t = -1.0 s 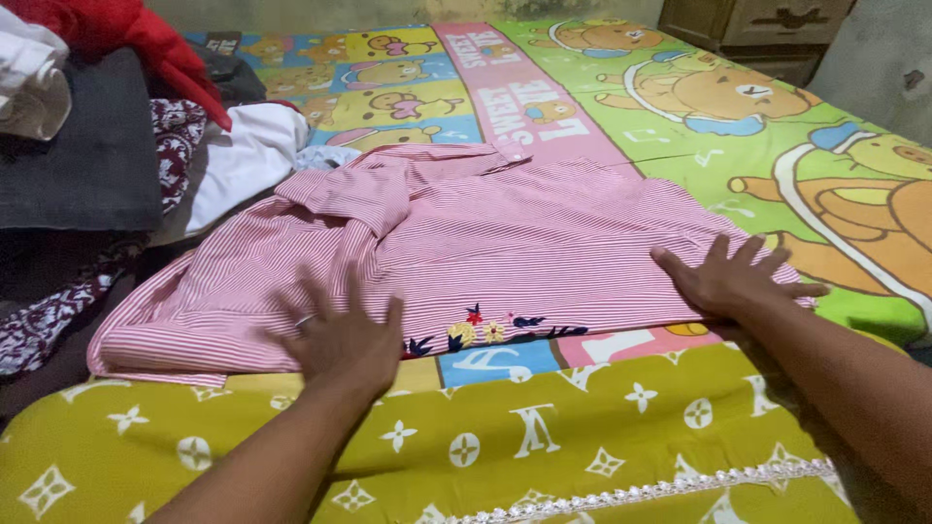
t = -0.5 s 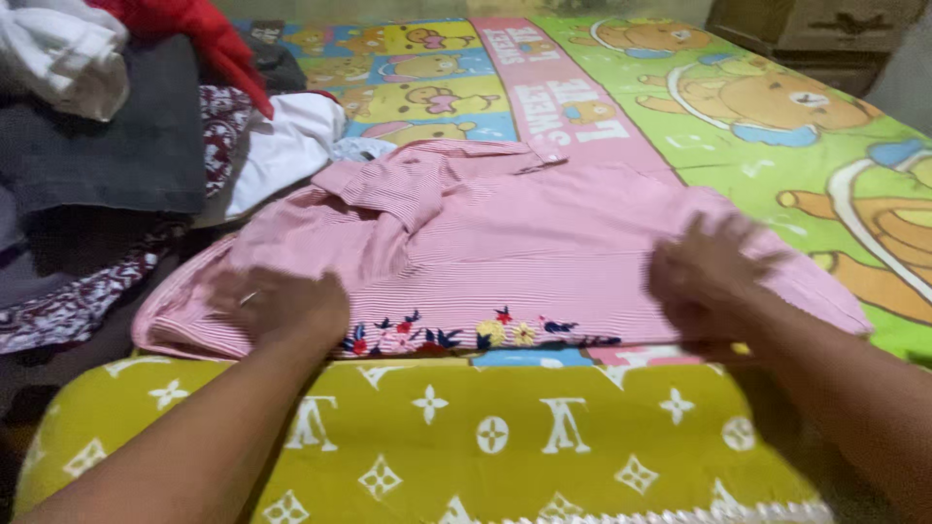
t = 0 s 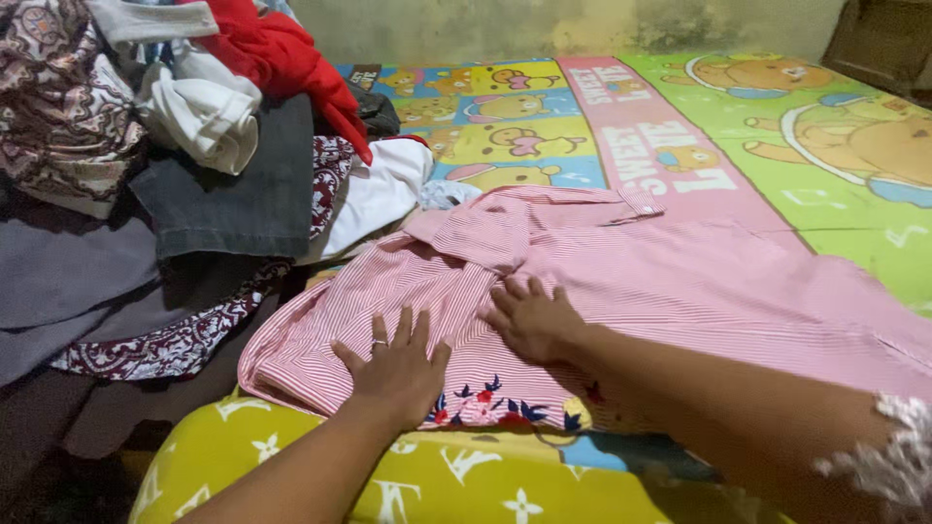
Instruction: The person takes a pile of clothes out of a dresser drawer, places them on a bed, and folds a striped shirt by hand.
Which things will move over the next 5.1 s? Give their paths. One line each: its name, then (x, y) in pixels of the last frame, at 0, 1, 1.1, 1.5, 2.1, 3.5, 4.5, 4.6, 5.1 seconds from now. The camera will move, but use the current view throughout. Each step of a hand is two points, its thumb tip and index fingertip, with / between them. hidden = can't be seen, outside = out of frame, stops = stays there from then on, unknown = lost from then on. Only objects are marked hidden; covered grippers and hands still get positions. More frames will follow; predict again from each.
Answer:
pink striped shirt with floral embroidery: (575, 306) (570, 326) (570, 330) (577, 312) (571, 306) (592, 318) (560, 327) (559, 324) (565, 330)
left hand: (442, 346)/(420, 312) (470, 361)/(428, 319) (457, 307)/(434, 319) (282, 294)/(372, 343) (374, 331)/(384, 334) (510, 333)/(503, 289) (369, 251)/(342, 258) (359, 248)/(345, 246) (441, 230)/(432, 228)
right hand: (480, 319)/(482, 285) (484, 46)/(471, 60) (506, 80)/(496, 81) (788, 249)/(783, 260) (717, 245)/(736, 278) (531, 341)/(540, 298) (732, 254)/(755, 252) (740, 248)/(756, 253) (718, 225)/(741, 223)

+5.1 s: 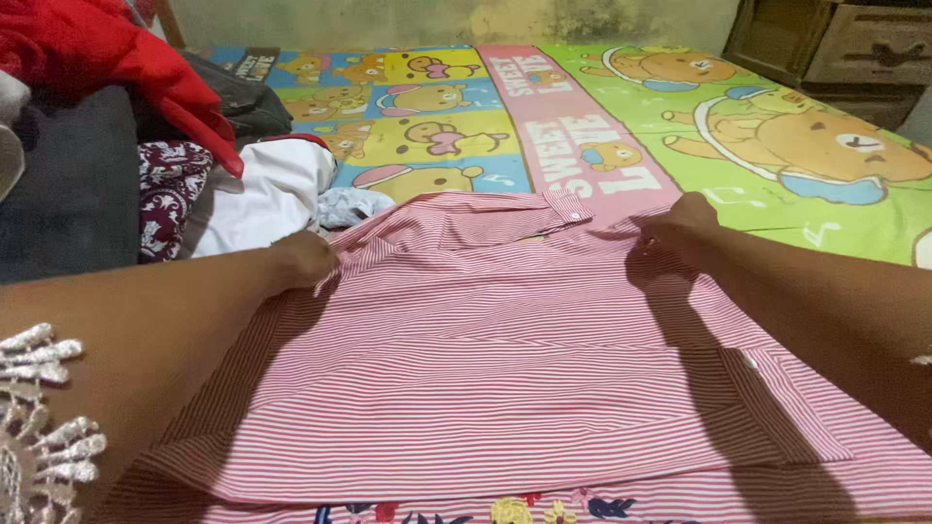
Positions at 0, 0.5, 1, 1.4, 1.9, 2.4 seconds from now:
pink striped shirt with floral embroidery: (495, 364) (492, 357) (494, 390) (474, 390) (499, 386) (515, 391)
left hand: (342, 259)/(332, 255) (300, 216)/(310, 217) (172, 361)/(200, 348) (357, 353)/(348, 317) (422, 390)/(398, 349) (358, 300)/(352, 310)
right hand: (645, 234)/(667, 230) (712, 204)/(704, 196) (794, 356)/(773, 364) (552, 319)/(545, 298) (686, 331)/(721, 301) (693, 332)/(725, 300)

